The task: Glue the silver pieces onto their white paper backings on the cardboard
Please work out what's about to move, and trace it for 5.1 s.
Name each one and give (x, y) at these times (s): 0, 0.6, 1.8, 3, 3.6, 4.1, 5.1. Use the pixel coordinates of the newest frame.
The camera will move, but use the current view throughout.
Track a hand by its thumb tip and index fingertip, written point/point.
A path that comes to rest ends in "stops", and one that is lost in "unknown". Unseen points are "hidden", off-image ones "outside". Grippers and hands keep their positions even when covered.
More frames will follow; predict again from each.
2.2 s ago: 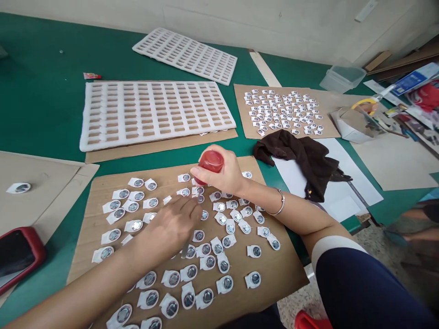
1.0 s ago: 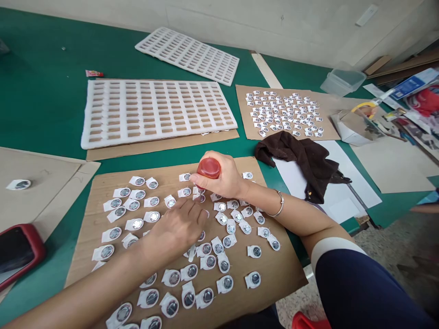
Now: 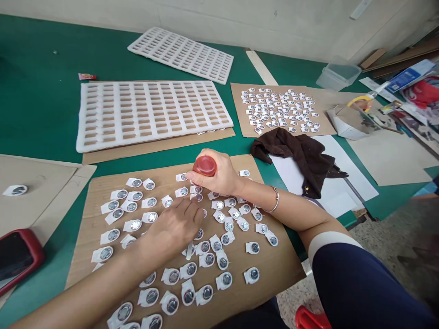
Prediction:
red glue squeeze bottle: (204, 167) (204, 168) (204, 170) (224, 180) stops
metal tweezers: (191, 232) (191, 232) (188, 215) (168, 201) stops
left hand: (191, 212)/(195, 219) (192, 212)/(198, 218) (192, 205)/(193, 215) (191, 199)/(191, 200) stops
right hand: (185, 177)/(198, 169) (183, 178)/(198, 169) (185, 179)/(199, 169) (206, 187)/(216, 178) stops

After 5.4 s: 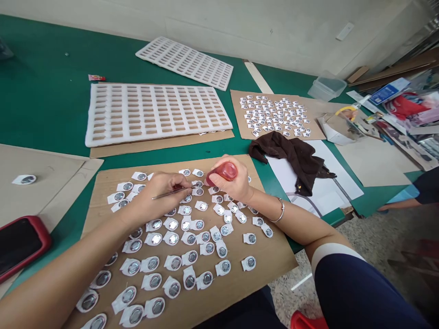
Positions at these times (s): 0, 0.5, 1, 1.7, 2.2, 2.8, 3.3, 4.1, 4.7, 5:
red glue squeeze bottle: (223, 173) (221, 173) (220, 173) (219, 173) (244, 132) (231, 136) (227, 139) (214, 147) (209, 151) (209, 152)
metal tweezers: (172, 192) (173, 192) (173, 192) (171, 190) (156, 173) (173, 179) (176, 184) (188, 201) (191, 204) (190, 204)
left hand: (193, 190)/(192, 194) (192, 191)/(193, 194) (192, 190)/(192, 194) (193, 190)/(192, 192) (189, 173)/(183, 173) (192, 177)/(192, 176) (192, 181)/(193, 181) (194, 188)/(197, 194) stops
right hand: (209, 177)/(217, 172) (207, 177)/(215, 172) (206, 178)/(213, 173) (203, 179)/(211, 173) (252, 111)/(242, 125) (226, 119)/(227, 133) (221, 125)/(223, 140) (198, 148)/(207, 148) (191, 158)/(202, 154) (191, 159)/(202, 155)

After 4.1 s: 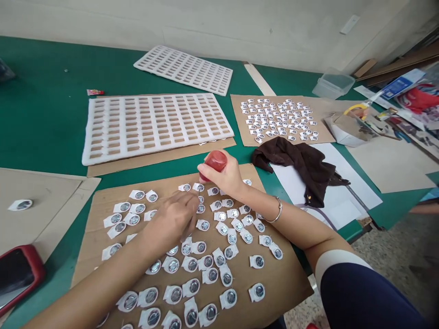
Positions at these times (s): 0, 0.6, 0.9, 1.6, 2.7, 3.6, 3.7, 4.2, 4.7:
red glue squeeze bottle: (214, 164) (209, 168) (209, 168) (209, 168) (210, 166) (212, 167) (212, 168) (210, 167) (222, 175)
metal tweezers: (188, 223) (191, 226) (191, 226) (192, 225) (191, 226) (181, 210) (180, 210) (175, 199) (173, 192)
left hand: (194, 208)/(198, 214) (194, 208)/(200, 211) (195, 208)/(200, 211) (196, 207)/(198, 215) (198, 208)/(200, 213) (194, 201)/(196, 206) (194, 201)/(195, 206) (194, 196)/(193, 198) (194, 191)/(191, 194)
right hand: (197, 167)/(207, 164) (190, 178)/(202, 170) (190, 179)/(202, 171) (191, 176)/(202, 170) (192, 175)/(202, 167) (193, 176)/(205, 168) (194, 176)/(206, 168) (191, 178)/(202, 168) (207, 183)/(213, 172)

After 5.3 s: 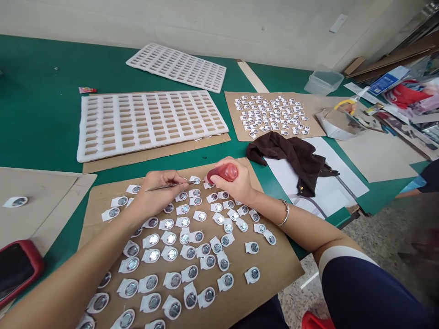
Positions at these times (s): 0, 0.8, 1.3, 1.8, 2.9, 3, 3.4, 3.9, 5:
red glue squeeze bottle: (224, 173) (221, 175) (220, 177) (220, 177) (218, 178) (218, 178) (216, 179) (220, 174) (246, 130)
metal tweezers: (169, 186) (169, 187) (169, 187) (169, 187) (168, 186) (169, 186) (169, 186) (168, 186) (192, 198)
left hand: (191, 185)/(188, 186) (191, 185)/(188, 186) (190, 185)/(188, 186) (190, 185)/(187, 186) (190, 185)/(187, 185) (190, 185)/(187, 185) (189, 184)/(186, 186) (190, 185)/(186, 186) (209, 191)/(207, 192)
right hand: (210, 178)/(217, 171) (208, 181)/(213, 172) (207, 184)/(213, 174) (206, 185)/(212, 174) (205, 186)/(210, 175) (204, 186)/(210, 175) (203, 187)/(208, 175) (208, 181)/(214, 170) (245, 115)/(237, 123)

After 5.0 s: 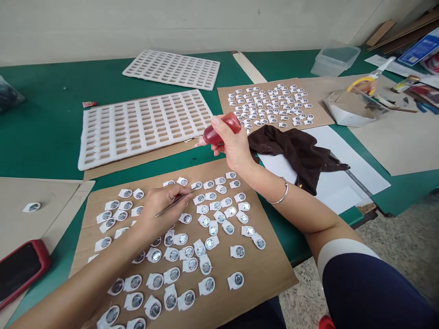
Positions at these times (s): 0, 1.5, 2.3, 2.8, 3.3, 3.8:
red glue squeeze bottle: (221, 130) (194, 167) (196, 166) (196, 165) stops
metal tweezers: (174, 203) (201, 223) (201, 222) (201, 222) (200, 221) (196, 220)
left hand: (191, 195)/(191, 195) (195, 206)/(200, 213) (195, 206)/(201, 211) (196, 207)/(201, 213) (197, 206)/(201, 212) (191, 207)/(199, 215)
right hand: (212, 115)/(214, 122) (175, 178)/(190, 170) (177, 175)/(191, 168) (178, 175)/(191, 167) (178, 171)/(194, 164) (179, 172)/(195, 164)

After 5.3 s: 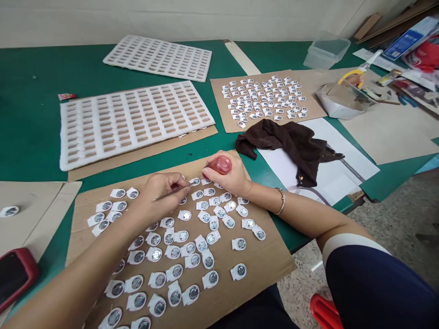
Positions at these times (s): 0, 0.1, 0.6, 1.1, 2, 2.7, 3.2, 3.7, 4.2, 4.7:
right hand: (201, 171)/(210, 166) (200, 171)/(209, 167) (199, 176)/(208, 169) (199, 179)/(208, 174) (199, 180)/(208, 176) (200, 175)/(210, 172) (199, 175)/(209, 171) (199, 177)/(208, 173) (198, 177)/(208, 174) (197, 178)/(205, 173)

